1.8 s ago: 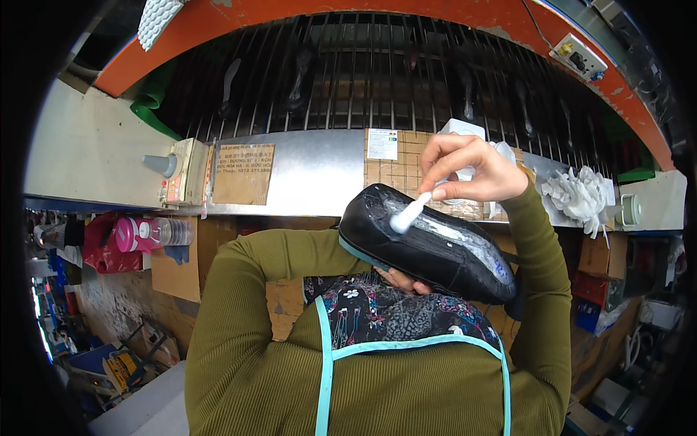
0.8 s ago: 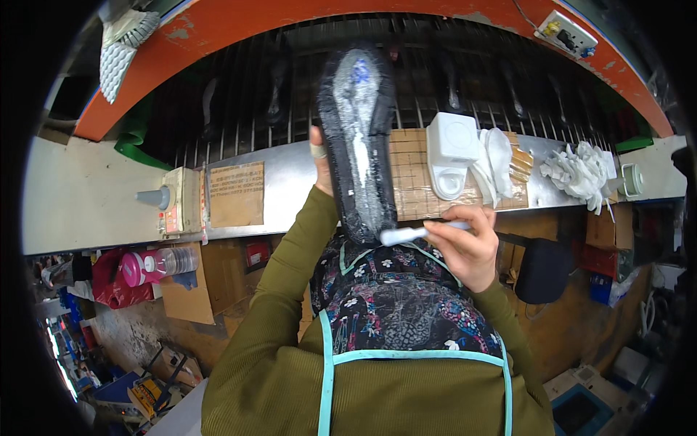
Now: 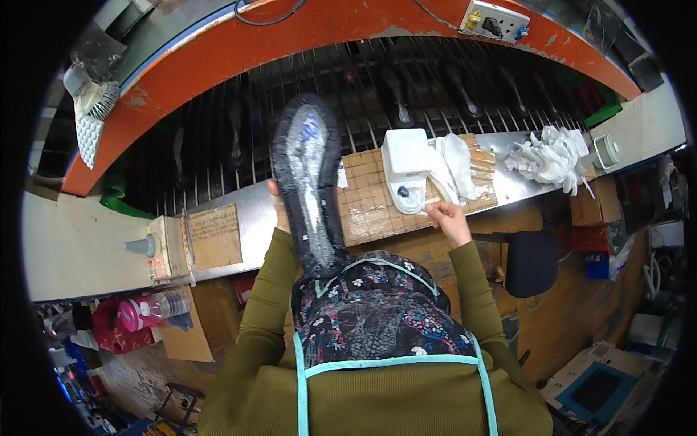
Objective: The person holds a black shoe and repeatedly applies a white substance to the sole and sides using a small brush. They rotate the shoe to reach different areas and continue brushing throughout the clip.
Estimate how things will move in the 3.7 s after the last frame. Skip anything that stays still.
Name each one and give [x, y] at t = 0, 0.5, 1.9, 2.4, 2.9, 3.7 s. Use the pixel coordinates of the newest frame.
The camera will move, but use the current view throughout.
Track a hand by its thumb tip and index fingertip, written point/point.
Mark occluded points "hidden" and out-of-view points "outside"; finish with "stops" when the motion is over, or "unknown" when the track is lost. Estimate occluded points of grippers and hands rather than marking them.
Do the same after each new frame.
black shoe on a last: [309, 187] [328, 185] [262, 198] [257, 197] [308, 179] [327, 188]
small white glue brush: [419, 203] [361, 136] [438, 209] stops
white insole-shaped filler pad: hidden hidden hidden [460, 162] [442, 256] [325, 178]
left hand: [261, 185]/[322, 164] [275, 186]/[337, 159] [217, 205]/[270, 172] [210, 208]/[261, 169] [254, 174]/[317, 152] [271, 192]/[328, 148]
right hand: [425, 206]/[424, 210] [384, 145]/[386, 130] [459, 160]/[464, 160] [460, 152]/[461, 147] [449, 261]/[450, 255] [318, 133]/[328, 122]

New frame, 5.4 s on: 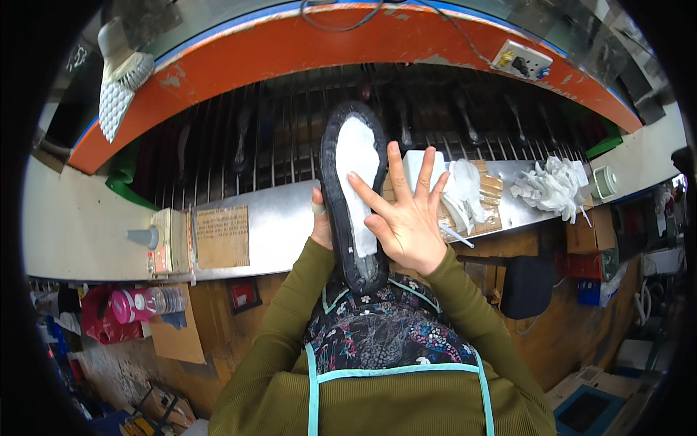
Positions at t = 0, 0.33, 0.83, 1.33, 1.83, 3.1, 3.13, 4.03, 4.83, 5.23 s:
black shoe on a last: [355, 196] [367, 193] [337, 201] [353, 197] [383, 205] [320, 186] [320, 186] [308, 170] [306, 130] [305, 137]
black shoe on a last: [404, 118] [404, 118] [404, 118] [404, 118] [404, 118] [404, 118] [404, 118] [404, 118] [392, 125] [394, 123]
small white glue brush: [454, 234] [446, 227] [436, 217] [442, 220] [414, 185] [328, 132] [330, 123] [317, 138] [395, 117] [402, 128]
white insole-shaped filler pad: [357, 183] [371, 183] [333, 184] [351, 184] [383, 196] [326, 182] [327, 182] [314, 169] [307, 135] [305, 127]
left hand: [305, 188]/[357, 163] [322, 187]/[366, 167] [287, 186]/[349, 177] [294, 187]/[356, 169] [334, 192]/[385, 174] [282, 199]/[325, 170] [283, 201]/[325, 172] [277, 183]/[319, 162] [300, 135]/[310, 128] [300, 166]/[310, 170]
right hand: [357, 225]/[351, 186] [382, 152]/[382, 123] [437, 228]/[443, 217] [448, 227]/[445, 233] [439, 189]/[440, 179] [365, 152]/[368, 142] [366, 144]/[369, 134] [355, 158]/[355, 148] [382, 138]/[402, 131] [387, 139]/[416, 119]

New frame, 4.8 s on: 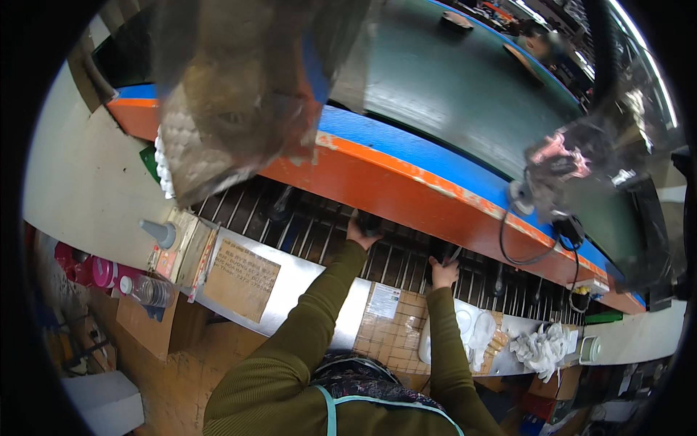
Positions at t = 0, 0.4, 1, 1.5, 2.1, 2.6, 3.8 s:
black shoe on a last: [369, 222] [365, 226] [375, 247] stops
black shoe on a last: [443, 251] [443, 246] [388, 352] [403, 389] [422, 391] [450, 383] [426, 398]
small white glue brush: [454, 255] [459, 279] [467, 334] [442, 355] [437, 362] [461, 401] [462, 355]
white insole-shaped filler pad: [371, 236] [368, 214] [373, 229] stops
left hand: [357, 215]/[370, 214] [342, 245]/[348, 249] [368, 367]/[397, 333] [370, 422]/[371, 313] [401, 370]/[411, 328] [428, 364]/[438, 358] [413, 373]/[420, 385]
right hand: [430, 260]/[449, 261] [432, 259]/[465, 252] [445, 356]/[449, 347] [445, 361]/[446, 361] [440, 365]/[434, 365] [466, 410]/[476, 404] [473, 363]/[479, 360]

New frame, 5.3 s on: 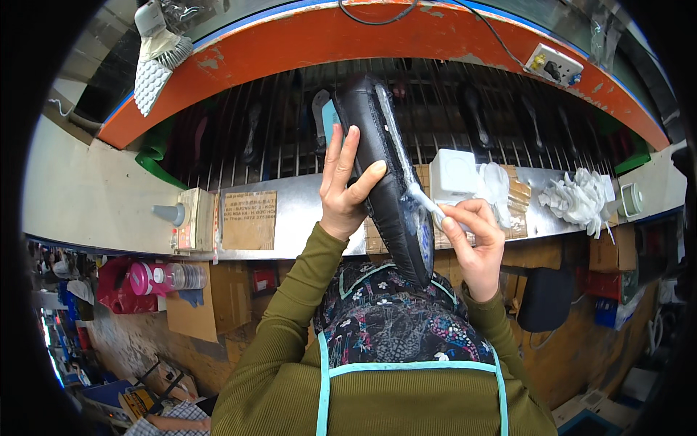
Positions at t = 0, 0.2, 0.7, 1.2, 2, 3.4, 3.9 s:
black shoe on a last: [387, 180] [385, 181] [384, 175] [394, 176] [408, 187] [431, 215] [370, 201]
small white glue brush: [428, 204] [426, 186] [428, 192] [440, 212] [454, 227] [441, 181] [465, 227]
left hand: [388, 179]/[386, 163] [386, 180]/[388, 167] [384, 173]/[384, 152] [392, 170]/[391, 139] [402, 182]/[396, 134] [431, 272]/[450, 235] [341, 221]/[365, 177]
right hand: [443, 221]/[442, 206] [443, 204]/[442, 187] [446, 205]/[443, 191] [457, 225]/[455, 211] [468, 237]/[467, 224] [457, 188]/[452, 174] [473, 232]/[474, 230]

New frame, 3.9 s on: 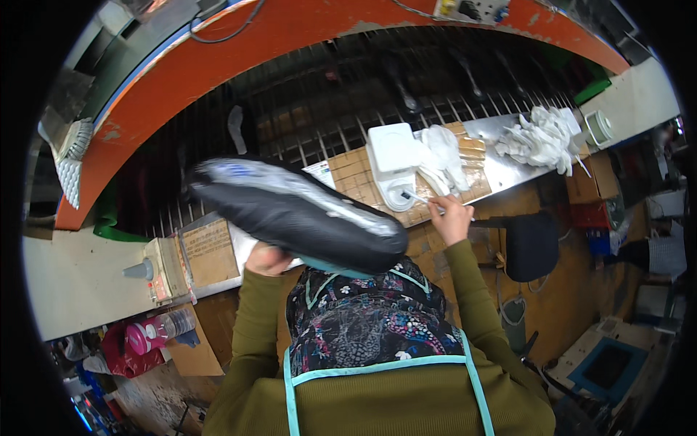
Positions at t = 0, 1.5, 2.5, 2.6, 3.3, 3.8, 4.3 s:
black shoe on a last: [297, 215] [322, 194] [314, 195] [313, 196] [316, 183] [318, 199] [309, 213]
small white glue brush: [420, 201] [339, 136] [344, 130] [347, 135] [360, 175] [363, 190] [357, 209]
left hand: [268, 248]/[289, 188] [320, 224]/[315, 171] [300, 208]/[309, 162] [295, 203]/[310, 161] [292, 183]/[308, 156] [289, 197]/[299, 167] [287, 213]/[290, 186]
right hand: [430, 203]/[432, 201] [362, 152]/[362, 136] [365, 137]/[365, 121] [367, 141]/[367, 125] [385, 175]/[382, 164] [386, 203]/[382, 193] [378, 224]/[378, 212]

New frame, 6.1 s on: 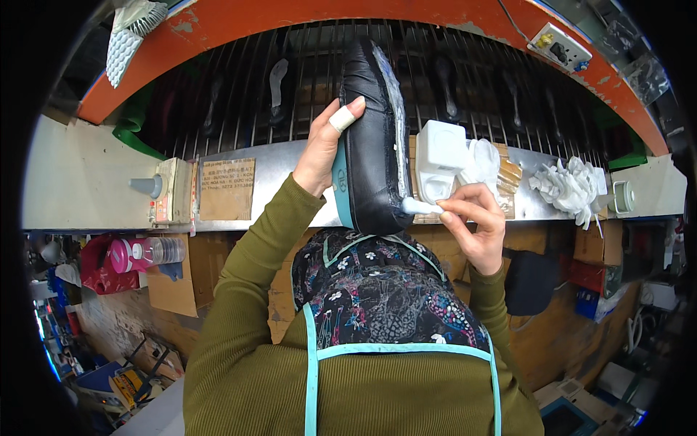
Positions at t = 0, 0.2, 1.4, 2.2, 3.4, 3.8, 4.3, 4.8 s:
black shoe on a last: [374, 142] [375, 143] hidden hidden [334, 153] [374, 161] [357, 147] [343, 134]
small white glue brush: [424, 207] [425, 209] [394, 207] [370, 197] [449, 196] [439, 140] [405, 96] [401, 161]
right hand: [441, 212]/[440, 199] [443, 215]/[443, 201] [413, 198]/[403, 184] [393, 185]/[380, 172] [456, 205]/[457, 205] [455, 157]/[457, 152] [425, 117]/[430, 108] [406, 175]/[405, 170]

